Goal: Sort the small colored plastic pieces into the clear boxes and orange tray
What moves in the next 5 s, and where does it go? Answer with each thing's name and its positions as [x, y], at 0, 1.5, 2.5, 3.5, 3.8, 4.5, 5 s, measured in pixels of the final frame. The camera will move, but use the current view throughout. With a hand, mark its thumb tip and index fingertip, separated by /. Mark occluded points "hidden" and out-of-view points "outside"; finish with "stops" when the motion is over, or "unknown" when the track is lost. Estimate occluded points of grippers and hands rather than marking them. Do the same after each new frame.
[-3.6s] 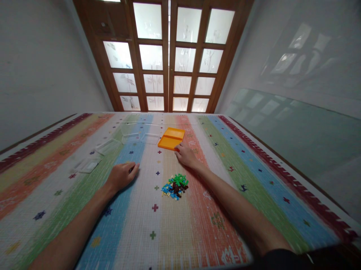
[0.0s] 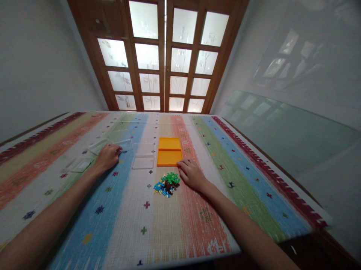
clear hinged plastic box: [120, 140] [192, 153] [193, 155] stops
clear hinged plastic box: [99, 145] [99, 145] [105, 138] [169, 162] [216, 155] [220, 162] [219, 161]
left hand: [119, 152]/[122, 152] [121, 145]/[121, 141] [104, 144]/[104, 147] [150, 187]/[159, 176] [109, 164]/[102, 148] [87, 164]/[79, 165] [89, 164]/[90, 165]
right hand: [180, 169]/[175, 167] [198, 162]/[197, 166] [196, 165]/[192, 161] [179, 180]/[175, 183] [217, 166]/[215, 169] [221, 173]/[219, 176] [220, 172]/[218, 175]

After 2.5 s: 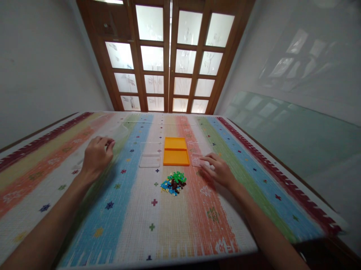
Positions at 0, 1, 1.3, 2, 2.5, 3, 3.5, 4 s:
clear hinged plastic box: [115, 137] [178, 160] [224, 155] [226, 162] stops
clear plastic box with white label: [88, 162] [88, 162] [88, 162] [87, 160] [89, 159] [88, 160] [89, 157] [91, 143]
left hand: [113, 142]/[113, 145] [159, 184]/[168, 173] [119, 161]/[112, 146] [96, 161]/[89, 162] [98, 161]/[99, 163] [97, 164]/[83, 158] [100, 163]/[72, 157] [105, 153]/[78, 141]
right hand: [203, 164]/[198, 161] [187, 179]/[183, 182] [224, 166]/[221, 169] [228, 173]/[225, 177] [226, 172]/[224, 175] [226, 172]/[224, 175] [225, 173]/[224, 175] [224, 170]/[223, 168]

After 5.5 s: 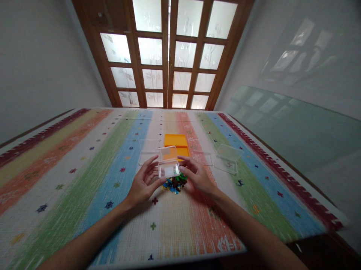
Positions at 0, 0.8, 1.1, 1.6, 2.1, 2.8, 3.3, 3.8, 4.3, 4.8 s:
clear plastic box with white label: [168, 164] [155, 153] [154, 152] [154, 153] [153, 153] [152, 151] [151, 151] [152, 151] [153, 152] [162, 161]
left hand: [165, 178]/[157, 157] [155, 168]/[148, 147] [154, 167]/[148, 147] [154, 168]/[147, 148] [154, 168]/[147, 148] [153, 166]/[145, 147] [152, 166]/[144, 147] [152, 167]/[144, 147] [153, 167]/[144, 147] [160, 175]/[155, 154]
right hand: [179, 169]/[176, 160] [173, 177]/[168, 180] [172, 175]/[168, 178] [171, 177]/[168, 179] [170, 178]/[165, 181] [169, 177]/[165, 181] [170, 178]/[165, 181] [168, 178]/[168, 180] [170, 173]/[170, 175] [170, 167]/[172, 171]

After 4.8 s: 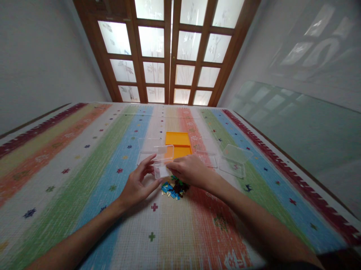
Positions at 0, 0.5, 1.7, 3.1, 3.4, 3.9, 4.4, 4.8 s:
clear plastic box with white label: [163, 163] [162, 163] [157, 156] stops
left hand: [161, 179]/[156, 155] [161, 179]/[155, 155] [156, 172]/[150, 152] stops
right hand: [172, 169]/[174, 173] [173, 168]/[170, 170] [172, 171]/[170, 171] [173, 185]/[171, 184] [170, 189]/[170, 191] [173, 188]/[169, 191] [173, 186]/[170, 186] [172, 181]/[172, 182]

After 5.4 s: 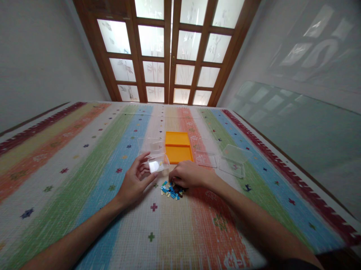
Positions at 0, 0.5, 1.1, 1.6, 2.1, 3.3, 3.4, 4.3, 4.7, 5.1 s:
clear plastic box with white label: [157, 157] [157, 157] [157, 157] [156, 156] [157, 157] [162, 162] [162, 162] [160, 160] stops
right hand: [175, 181]/[171, 183] [172, 181]/[169, 185] [172, 181]/[171, 181] [173, 181]/[171, 182] [173, 182]/[170, 183] [173, 170]/[171, 171] [173, 169]/[171, 171] [174, 198]/[167, 201] [178, 188]/[170, 191] [170, 191]/[163, 195]

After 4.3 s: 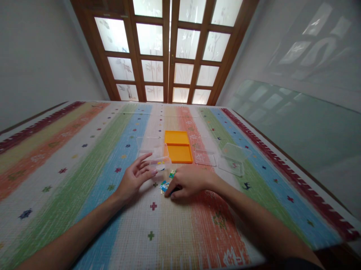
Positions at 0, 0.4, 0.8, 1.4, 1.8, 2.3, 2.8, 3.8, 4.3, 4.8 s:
left hand: [156, 170]/[152, 154] [157, 174]/[149, 150] [157, 176]/[149, 149] [158, 175]/[152, 151] [158, 174]/[154, 153] [158, 175]/[154, 155] [158, 174]/[154, 157] [158, 175]/[155, 157] [158, 174]/[155, 157] [161, 178]/[159, 160]
right hand: [174, 197]/[167, 200] [177, 187]/[170, 189] [170, 190]/[163, 194] [171, 189]/[164, 193] [171, 191]/[165, 195] [172, 189]/[169, 191] [171, 189]/[168, 192] [169, 191]/[168, 191] [169, 193]/[168, 188] [173, 177]/[172, 171]

